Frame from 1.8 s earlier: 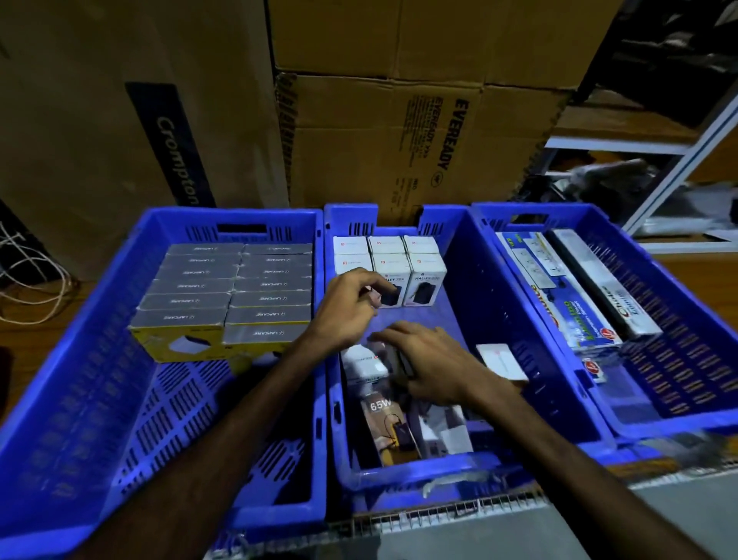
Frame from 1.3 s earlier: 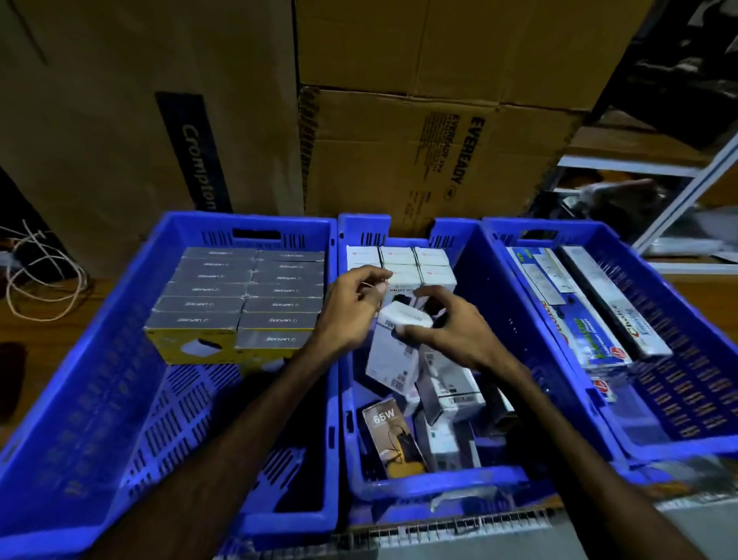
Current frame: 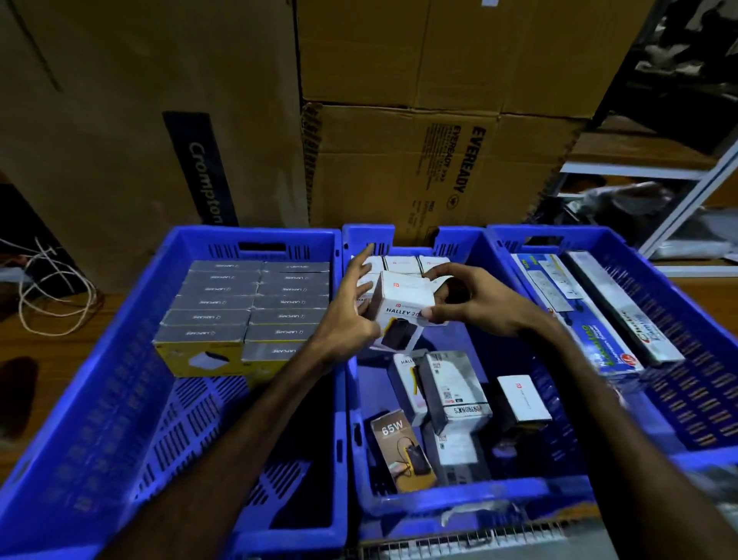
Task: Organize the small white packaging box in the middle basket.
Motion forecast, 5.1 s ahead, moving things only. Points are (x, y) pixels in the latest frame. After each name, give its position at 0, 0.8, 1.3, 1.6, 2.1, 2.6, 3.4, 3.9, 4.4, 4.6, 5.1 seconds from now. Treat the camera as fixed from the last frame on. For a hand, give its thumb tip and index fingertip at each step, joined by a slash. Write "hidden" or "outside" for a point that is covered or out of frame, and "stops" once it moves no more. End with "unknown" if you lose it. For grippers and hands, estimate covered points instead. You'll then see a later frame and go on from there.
small white Halley box: (399, 312) (373, 317) stops
small white Halley box: (454, 393) (454, 393) (454, 393) (445, 387) (453, 361) (453, 354) (446, 306) (420, 308) (409, 316) stops
left hand: (379, 338)/(375, 254) (349, 320)/(357, 259) (353, 319)/(360, 264) (358, 324)/(372, 272) (380, 329)/(400, 286) (417, 371)/(428, 314) (419, 344)/(402, 297) (385, 313)/(384, 286) (380, 310)/(384, 291) (379, 313)/(385, 293) (384, 317)/(388, 295)
right hand: (425, 315)/(427, 285) (384, 325)/(390, 292) (388, 330)/(401, 293) (422, 351)/(444, 314) (440, 364)/(473, 330) (477, 296)/(446, 338) (470, 313)/(469, 285) (439, 318)/(433, 286) (419, 328)/(427, 294) (412, 330)/(426, 291) (416, 333)/(424, 289)

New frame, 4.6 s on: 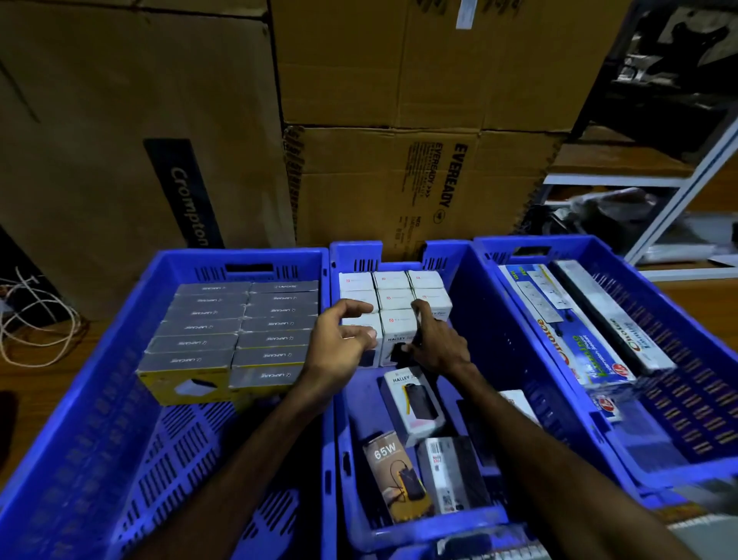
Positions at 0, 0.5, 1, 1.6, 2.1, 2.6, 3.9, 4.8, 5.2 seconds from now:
small white Halley box: (413, 404) (413, 404) (413, 404) (436, 405) (475, 377) (517, 339) (440, 332) stops
left hand: (367, 334)/(372, 314) (372, 338)/(375, 316) (386, 355)/(395, 334) (440, 391)/(387, 371) (478, 377)/(413, 346) (508, 365)/(458, 318) (423, 370)/(409, 349) (457, 398)/(441, 369) (533, 459)/(511, 380)
right hand: (403, 347)/(416, 307) (407, 350)/(414, 304) (447, 379)/(446, 347) (519, 395)/(513, 375) (523, 371)/(515, 350) (501, 347)/(498, 315) (432, 356)/(447, 328) (479, 368)/(476, 346) (572, 395)/(567, 392)

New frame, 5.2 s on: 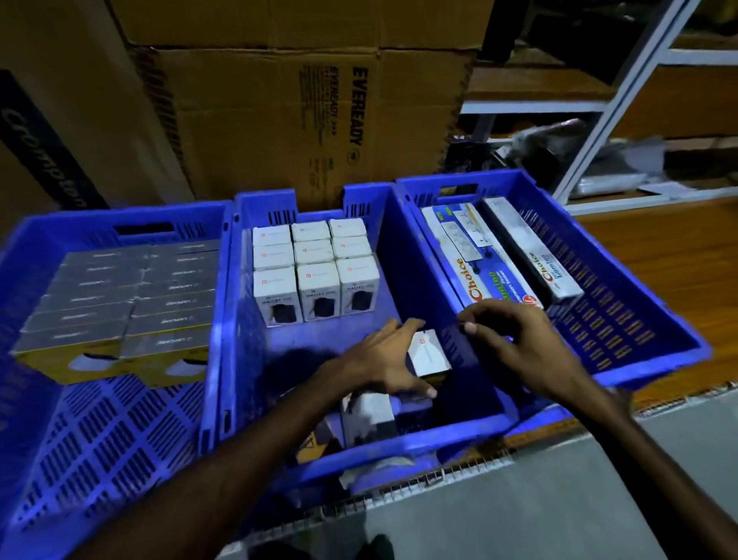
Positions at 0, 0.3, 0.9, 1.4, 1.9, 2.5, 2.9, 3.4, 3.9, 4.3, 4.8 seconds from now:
small white Halley box: (424, 360) (413, 349) (384, 297) (353, 271) (302, 309) (262, 315) (265, 316) (264, 319) (245, 317) stops
small white Halley box with brown 65W side: (311, 439) (311, 439) (311, 439) (311, 439) (311, 439) (311, 439) (311, 439) (311, 439) (311, 439) (313, 418) (315, 360)
left hand: (435, 392)/(423, 321) (415, 368)/(411, 328) (349, 328)/(356, 269) (351, 339)/(314, 273) (273, 326)/(251, 276) (227, 335)/(231, 285) (228, 338)/(246, 294) (229, 340)/(249, 299) (237, 335)/(259, 312) (234, 337)/(259, 311) (261, 332)/(267, 302)
right hand: (468, 329)/(463, 326) (476, 322)/(470, 322) (444, 309)/(444, 284) (405, 268)/(397, 259) (331, 286)/(327, 271) (296, 324)/(291, 299) (288, 331)/(309, 306) (300, 343)/(317, 344) (297, 383)/(332, 376) (274, 412)/(299, 386) (338, 351)/(323, 313)

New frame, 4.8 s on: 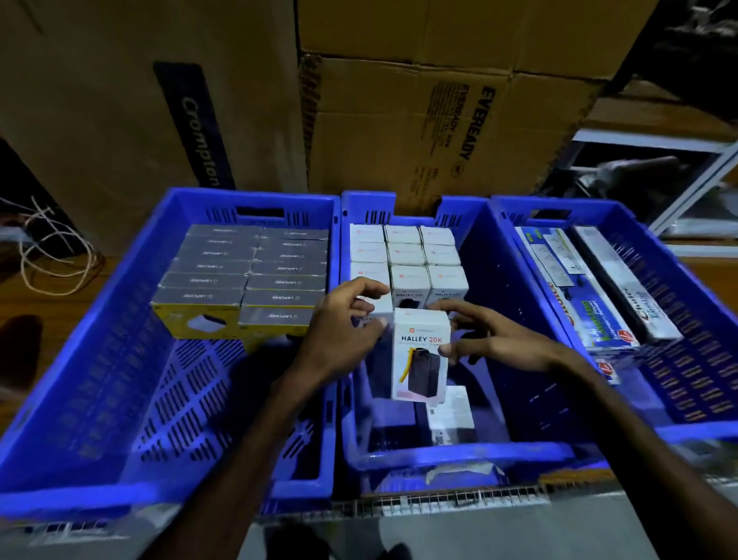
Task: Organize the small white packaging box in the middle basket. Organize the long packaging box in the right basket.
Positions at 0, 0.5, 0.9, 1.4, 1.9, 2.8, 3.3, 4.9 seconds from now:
small white Halley box with brown 65W side: (420, 356) (433, 321) (423, 306) (413, 311) stops
small white Halley box: (449, 416) (449, 416) (449, 416) (449, 416) (448, 413) (475, 315) (480, 334) (453, 313)
left hand: (380, 321)/(389, 294) (417, 328)/(422, 284) (412, 310)/(415, 274) (388, 316)/(397, 272) (415, 317)/(408, 263) (446, 330)/(448, 286) (479, 357)/(483, 294) (426, 378)/(410, 352)
right hand: (444, 351)/(429, 313) (454, 334)/(442, 290) (439, 318)/(435, 285) (433, 328)/(443, 319) (422, 412)/(457, 383) (499, 300)/(471, 325) (480, 309)/(456, 340) (454, 335)/(470, 307)

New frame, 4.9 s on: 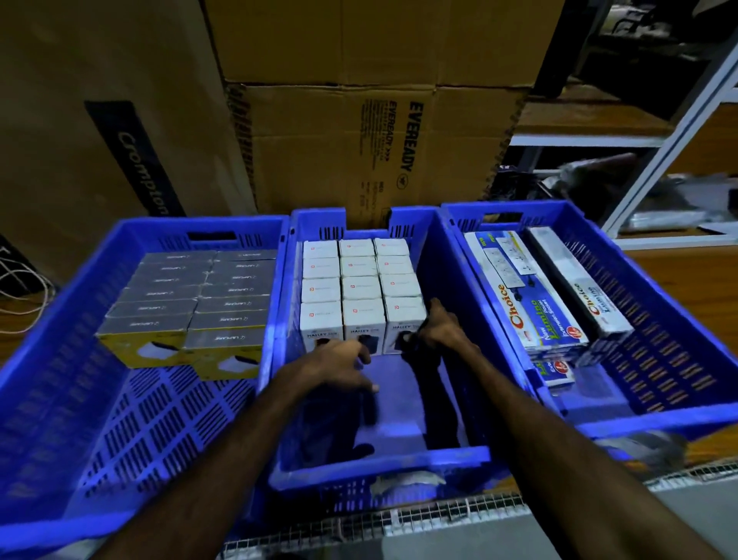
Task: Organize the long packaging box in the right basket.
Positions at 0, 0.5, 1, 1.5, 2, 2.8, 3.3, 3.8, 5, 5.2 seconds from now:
long blue and white Choice Lumino box: (525, 290) (525, 290) (525, 290) (525, 290) (525, 290) (537, 283) (548, 279) (580, 232) (575, 253) (577, 263)
left hand: (376, 389)/(364, 364) (378, 396)/(365, 352) (385, 391)/(369, 345) (446, 380)/(434, 370) (552, 403)/(547, 392) (573, 332)/(510, 309) (566, 293)/(534, 290) (574, 230)/(520, 218) (598, 226)/(590, 258) (602, 252)/(582, 270)

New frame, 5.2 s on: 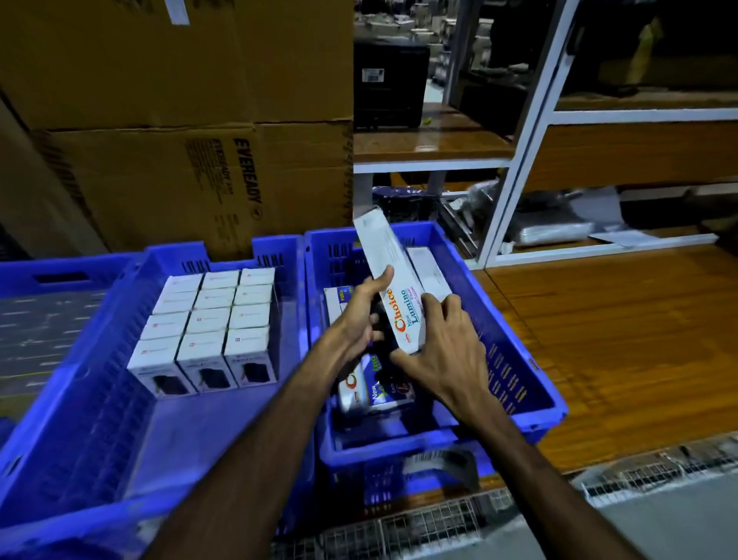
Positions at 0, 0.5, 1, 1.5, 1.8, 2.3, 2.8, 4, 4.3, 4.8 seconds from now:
long blue and white Choice Lumino box: (390, 283) (390, 284) (400, 293) (404, 299) stops
long blue and white Choice Lumino box: (367, 358) (367, 358) (367, 358) (367, 358) (367, 346) (368, 342) (360, 330) (341, 267) (350, 271) (362, 274)
left hand: (398, 271)/(403, 289) (394, 284)/(397, 290) (404, 328)/(402, 321) (363, 311)/(371, 302) (372, 333)/(359, 319) (382, 349)/(351, 332) (384, 322)/(370, 286) (334, 261)/(359, 273) (356, 258)/(366, 275) (366, 268)/(351, 276)
right hand: (394, 350)/(423, 303) (378, 336)/(413, 312) (399, 345)/(421, 311) (394, 359)/(430, 328) (398, 359)/(425, 355) (381, 389)/(397, 393) (384, 356)/(377, 396) (394, 331)/(363, 342) (404, 314)/(379, 327) (385, 317)/(369, 316)

